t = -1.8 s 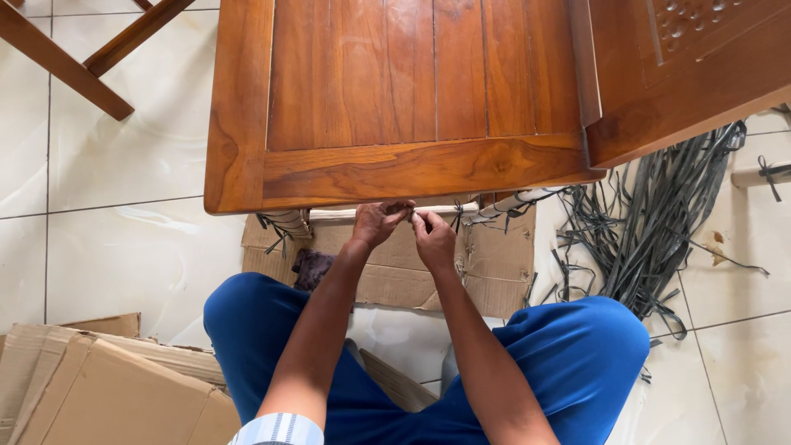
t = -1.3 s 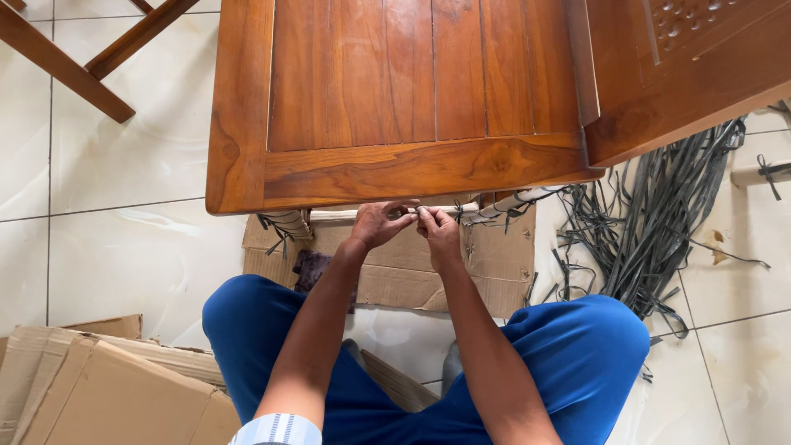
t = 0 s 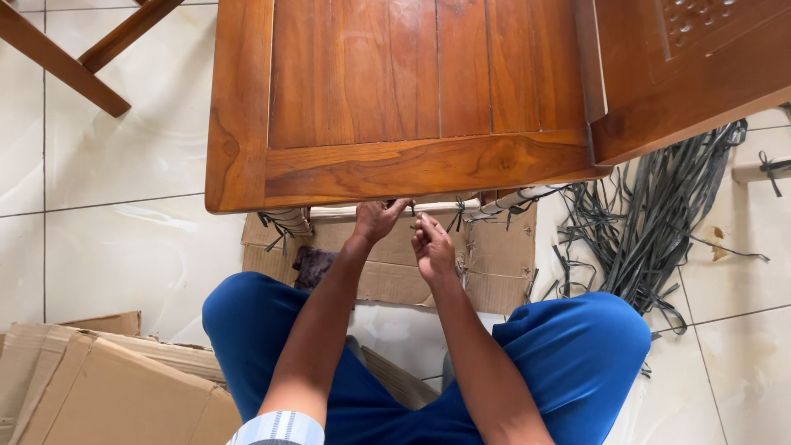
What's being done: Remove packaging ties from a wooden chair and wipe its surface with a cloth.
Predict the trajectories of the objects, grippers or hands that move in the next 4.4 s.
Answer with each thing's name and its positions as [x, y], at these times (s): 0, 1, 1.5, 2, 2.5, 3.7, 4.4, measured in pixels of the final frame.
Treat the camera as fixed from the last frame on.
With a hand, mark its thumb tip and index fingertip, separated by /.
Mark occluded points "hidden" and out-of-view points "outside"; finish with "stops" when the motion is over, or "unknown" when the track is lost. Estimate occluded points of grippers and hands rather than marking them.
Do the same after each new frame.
left hand: [411, 201]/[388, 224] [411, 216]/[411, 210] [414, 217]/[406, 209] [413, 217]/[406, 209] [409, 213]/[405, 210] [411, 209]/[398, 211] [409, 208]/[397, 213]
right hand: [424, 219]/[421, 215] [415, 213]/[417, 215] [419, 210]/[419, 207] [412, 217]/[411, 205] [412, 218]/[410, 212] [412, 230]/[415, 229] [409, 240]/[410, 243]

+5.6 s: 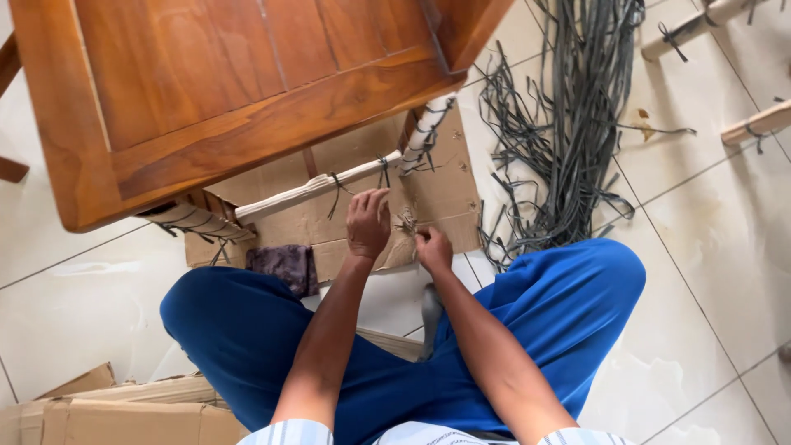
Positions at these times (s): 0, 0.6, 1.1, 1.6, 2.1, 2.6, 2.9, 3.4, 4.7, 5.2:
dark rubber tie strip: [481, 222] [480, 223] [392, 227] [342, 236] [297, 228] [289, 216] [287, 216] [289, 215] [284, 206] [272, 192]
left hand: [384, 204]/[389, 190] [402, 245]/[407, 236] [395, 231]/[393, 230] [335, 215]/[335, 217] [285, 191]/[284, 181] [290, 183]/[290, 189] [287, 183]/[286, 184] [289, 181]/[288, 184] [289, 183]/[288, 174] [292, 183]/[292, 173]
right hand: [416, 235]/[422, 233] [468, 235]/[472, 227] [398, 242]/[395, 236] [351, 236]/[354, 240] [320, 234]/[320, 236] [302, 200]/[304, 197] [300, 201]/[299, 196] [301, 205]/[301, 201] [296, 213]/[294, 206] [290, 199]/[281, 193]

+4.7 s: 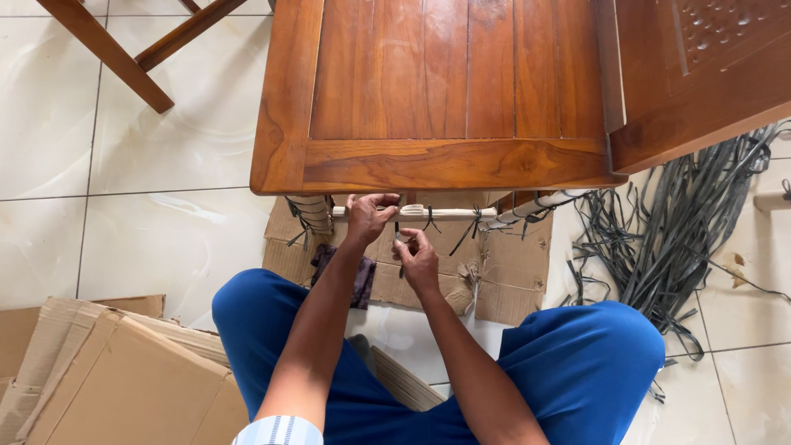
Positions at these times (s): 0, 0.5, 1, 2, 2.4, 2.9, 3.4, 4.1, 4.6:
dark rubber tie strip: [398, 237] [398, 223] [403, 215] [400, 214] [397, 214] [394, 219] [398, 217] stops
left hand: [395, 211]/[398, 202] [400, 213]/[404, 204] [398, 216]/[401, 209] [400, 211]/[401, 204] [392, 204]/[391, 206] [383, 198]/[380, 199] [395, 206]/[392, 213] [392, 218]/[397, 208] [395, 219]/[395, 215]
right hand: [397, 243]/[396, 236] [401, 230]/[396, 222] [408, 213]/[405, 210] [403, 214]/[397, 218] [403, 214]/[402, 213] [399, 231]/[398, 231] [406, 218]/[404, 214] [400, 212]/[397, 215] [401, 214]/[406, 210]

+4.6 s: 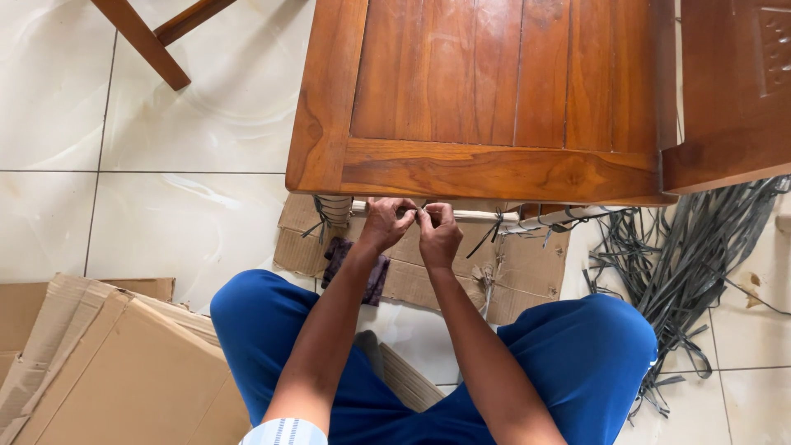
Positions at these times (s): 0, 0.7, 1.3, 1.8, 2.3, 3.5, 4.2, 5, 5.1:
left hand: [414, 215]/[414, 212] [412, 215]/[414, 210] [410, 215]/[413, 211] [411, 214]/[413, 211] [417, 211]/[413, 212] [414, 205]/[408, 204] [429, 215]/[422, 190] [481, 308]/[481, 306] [478, 307]/[478, 305]
right hand: [422, 211]/[427, 208] [419, 212]/[419, 208] [415, 215]/[413, 210] [418, 218]/[416, 213] [419, 217]/[416, 210] [416, 236]/[415, 234] [452, 285]/[449, 280] [539, 311]/[542, 308] [541, 313]/[542, 309]

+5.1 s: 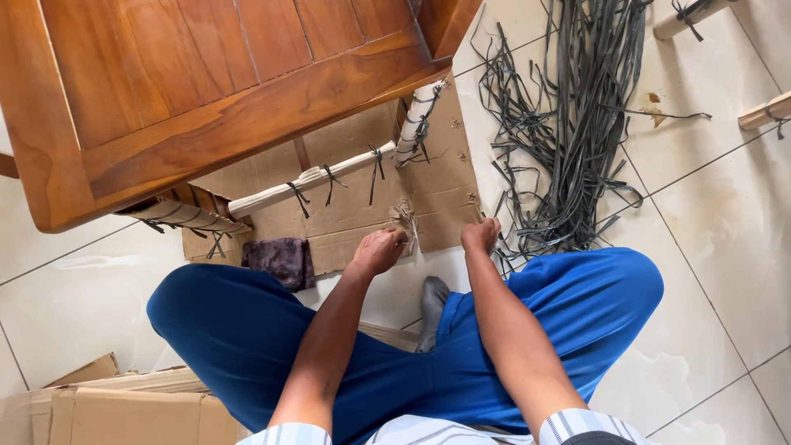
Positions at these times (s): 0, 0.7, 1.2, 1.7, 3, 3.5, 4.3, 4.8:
dark rubber tie strip: [492, 232] [449, 223] [391, 220] [332, 230] [336, 240] [296, 236] [281, 211] [282, 212]
left hand: [403, 245]/[404, 243] [393, 242]/[394, 233] [377, 234]/[380, 230] [342, 224]/[346, 230] [264, 195]/[256, 189] [297, 200]/[287, 194] [290, 186]/[293, 189] [291, 192]/[293, 197]
right hand: [478, 222]/[479, 218] [430, 227]/[426, 217] [379, 230]/[373, 222] [351, 236]/[348, 235] [349, 239]/[356, 241] [316, 226]/[317, 231] [286, 212]/[285, 209] [295, 212]/[294, 217]

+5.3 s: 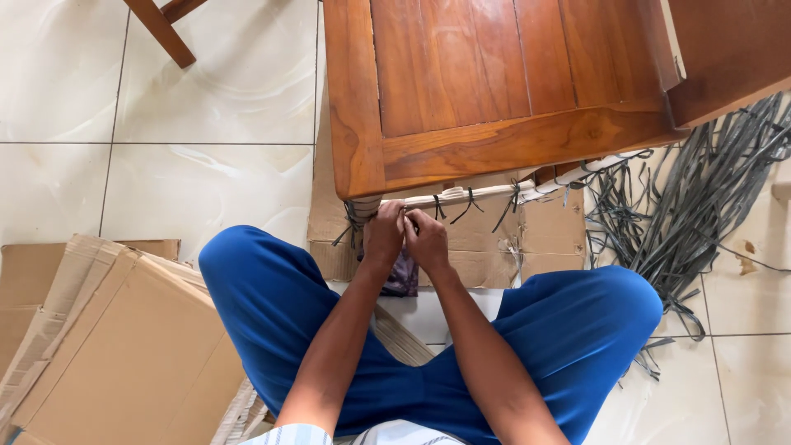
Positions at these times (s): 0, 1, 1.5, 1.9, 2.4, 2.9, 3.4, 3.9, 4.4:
right hand: [406, 219]/[405, 220] [435, 187]/[428, 192] [405, 222]/[406, 217] [398, 217]/[402, 213] [402, 216]/[404, 220] [406, 221]/[401, 221] [406, 229]/[411, 231] [408, 220]/[411, 220] [411, 204]/[418, 205]

